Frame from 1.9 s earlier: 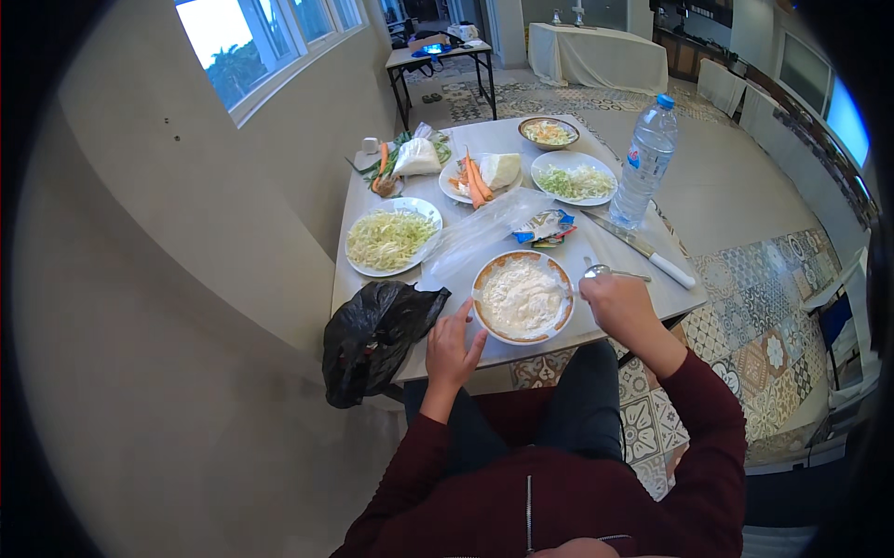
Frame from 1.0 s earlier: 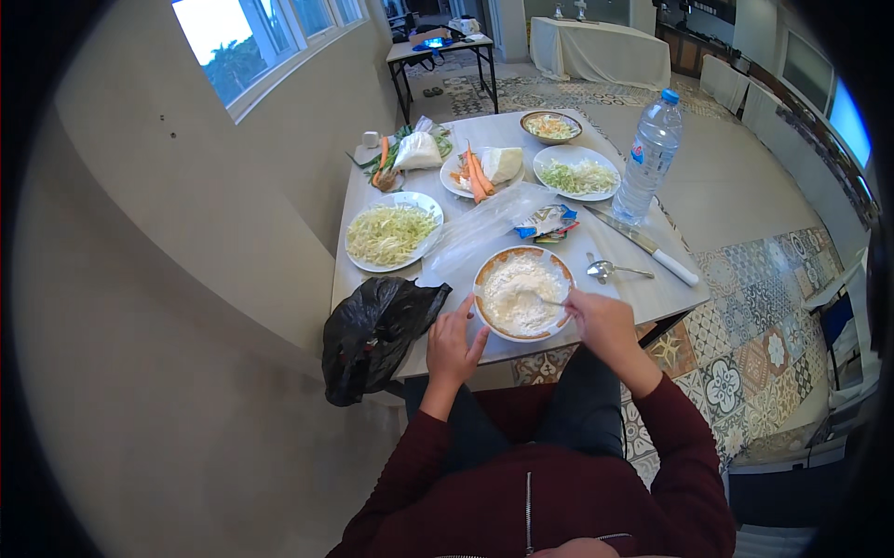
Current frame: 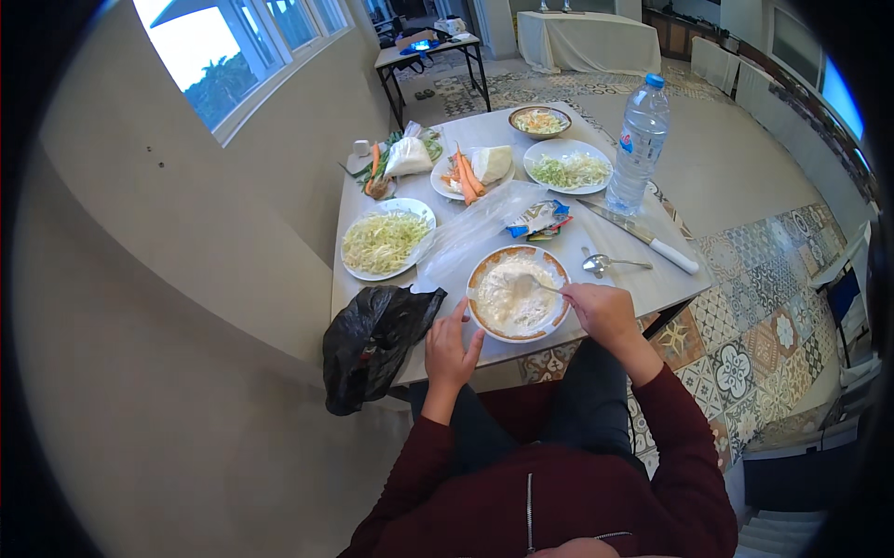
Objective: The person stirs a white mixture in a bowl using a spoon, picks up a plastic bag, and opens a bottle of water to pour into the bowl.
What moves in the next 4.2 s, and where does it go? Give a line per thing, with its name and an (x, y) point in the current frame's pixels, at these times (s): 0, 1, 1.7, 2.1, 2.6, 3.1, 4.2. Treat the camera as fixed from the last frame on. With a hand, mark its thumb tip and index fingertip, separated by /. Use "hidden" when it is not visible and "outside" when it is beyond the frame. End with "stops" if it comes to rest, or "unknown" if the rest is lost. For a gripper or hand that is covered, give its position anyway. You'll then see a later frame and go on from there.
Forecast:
metal mixing spoon: (546, 287) (548, 296) (531, 298) (546, 262) (544, 313) (559, 299) (523, 256)
right hand: (568, 298)/(567, 294) (562, 304)/(564, 303) (552, 292)/(555, 290) (567, 263)/(568, 265) (565, 308)/(566, 309) (576, 296)/(583, 297) (539, 251)/(542, 252)

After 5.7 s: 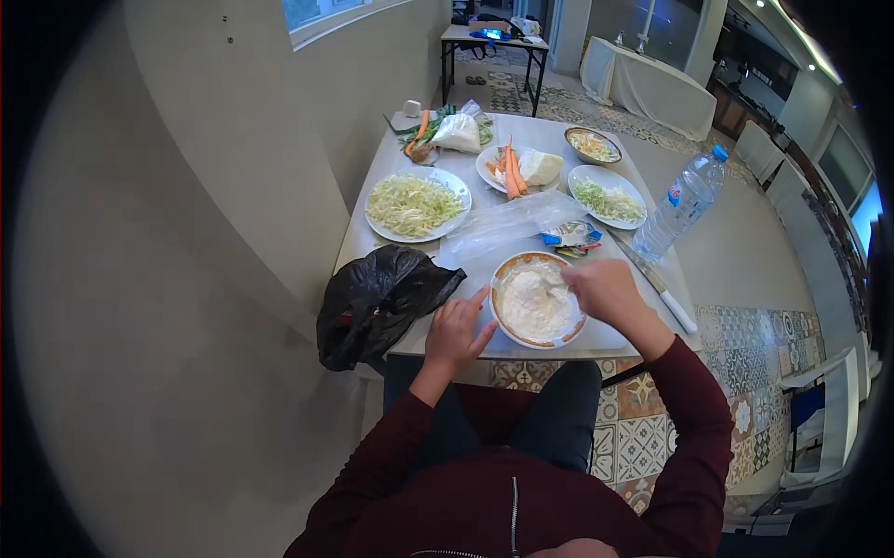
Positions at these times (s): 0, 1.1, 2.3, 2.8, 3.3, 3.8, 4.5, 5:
metal mixing spoon: (559, 285) (580, 280) (538, 271) (575, 281) (563, 332) (568, 329) (568, 287) (576, 308)
left hand: (494, 324)/(485, 287) (494, 324)/(485, 287) (493, 323)/(483, 287) (494, 323)/(483, 287) (491, 326)/(480, 292) (502, 342)/(479, 288) stops
right hand: (578, 287)/(578, 289) (608, 276)/(606, 279) (561, 259)/(558, 258) (612, 273)/(609, 274) (583, 327)/(582, 327) (586, 321)/(588, 320) (574, 294)/(576, 294) (583, 313)/(585, 315)

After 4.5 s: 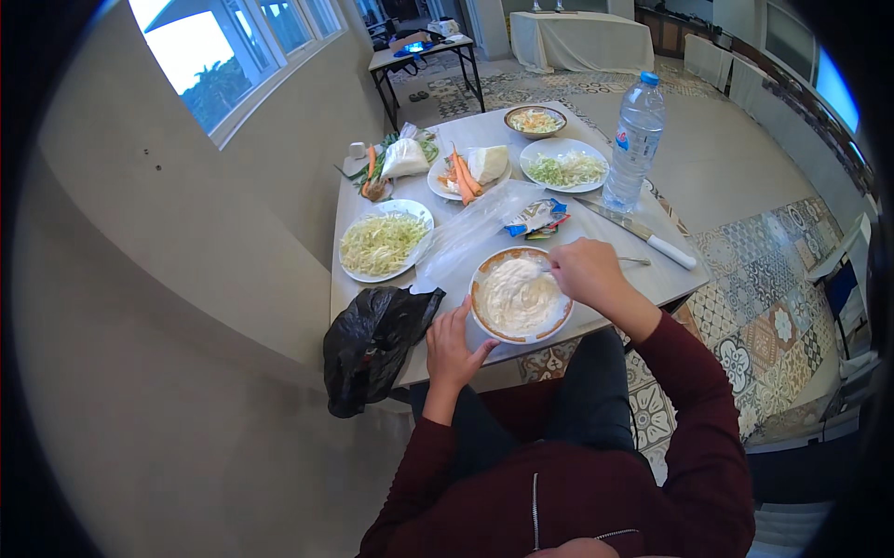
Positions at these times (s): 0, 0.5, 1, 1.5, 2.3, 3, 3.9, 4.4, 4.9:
metal mixing spoon: (546, 271) (560, 288) (547, 325) (532, 329) (565, 319) (558, 302) (569, 286) (566, 317) (561, 315)
left hand: (501, 343)/(464, 298) (500, 344)/(463, 300) (497, 344)/(463, 300) (503, 344)/(466, 302) (520, 345)/(473, 303) (513, 343)/(475, 302) stops
right hand: (553, 275)/(556, 274) (569, 290)/(572, 292) (564, 318)/(569, 319) (550, 335)/(556, 336) (583, 315)/(586, 313) (583, 307)/(587, 306) (605, 293)/(606, 292) (590, 312)/(592, 309) (576, 308)/(580, 308)

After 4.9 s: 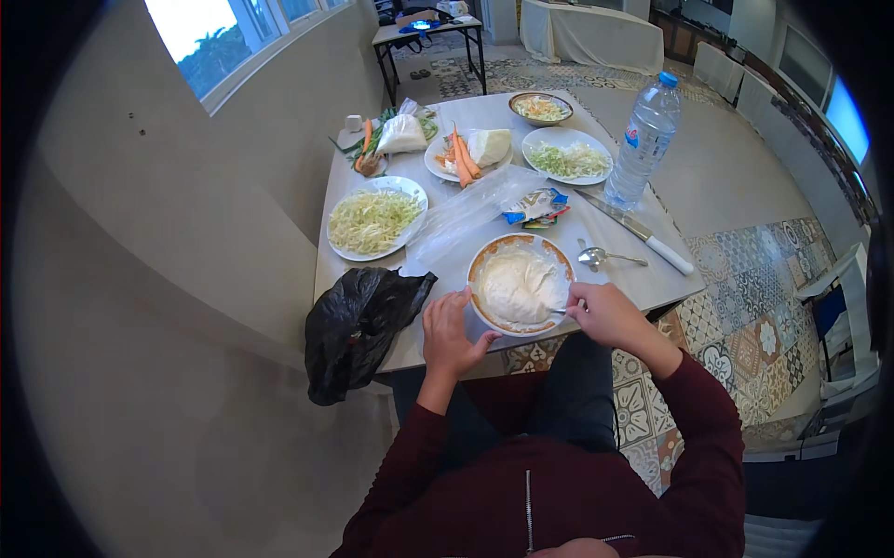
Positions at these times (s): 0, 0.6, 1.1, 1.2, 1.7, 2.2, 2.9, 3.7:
metal mixing spoon: (555, 310) (541, 288) (516, 239) (526, 232) (567, 286) (563, 242) (562, 246) (562, 250)
right hand: (572, 304)/(575, 304) (560, 287)/(562, 284) (528, 225)/(529, 225) (539, 219)/(540, 223) (591, 289)/(588, 288) (577, 225)/(577, 226) (475, 266)/(482, 267) (588, 246)/(583, 249)

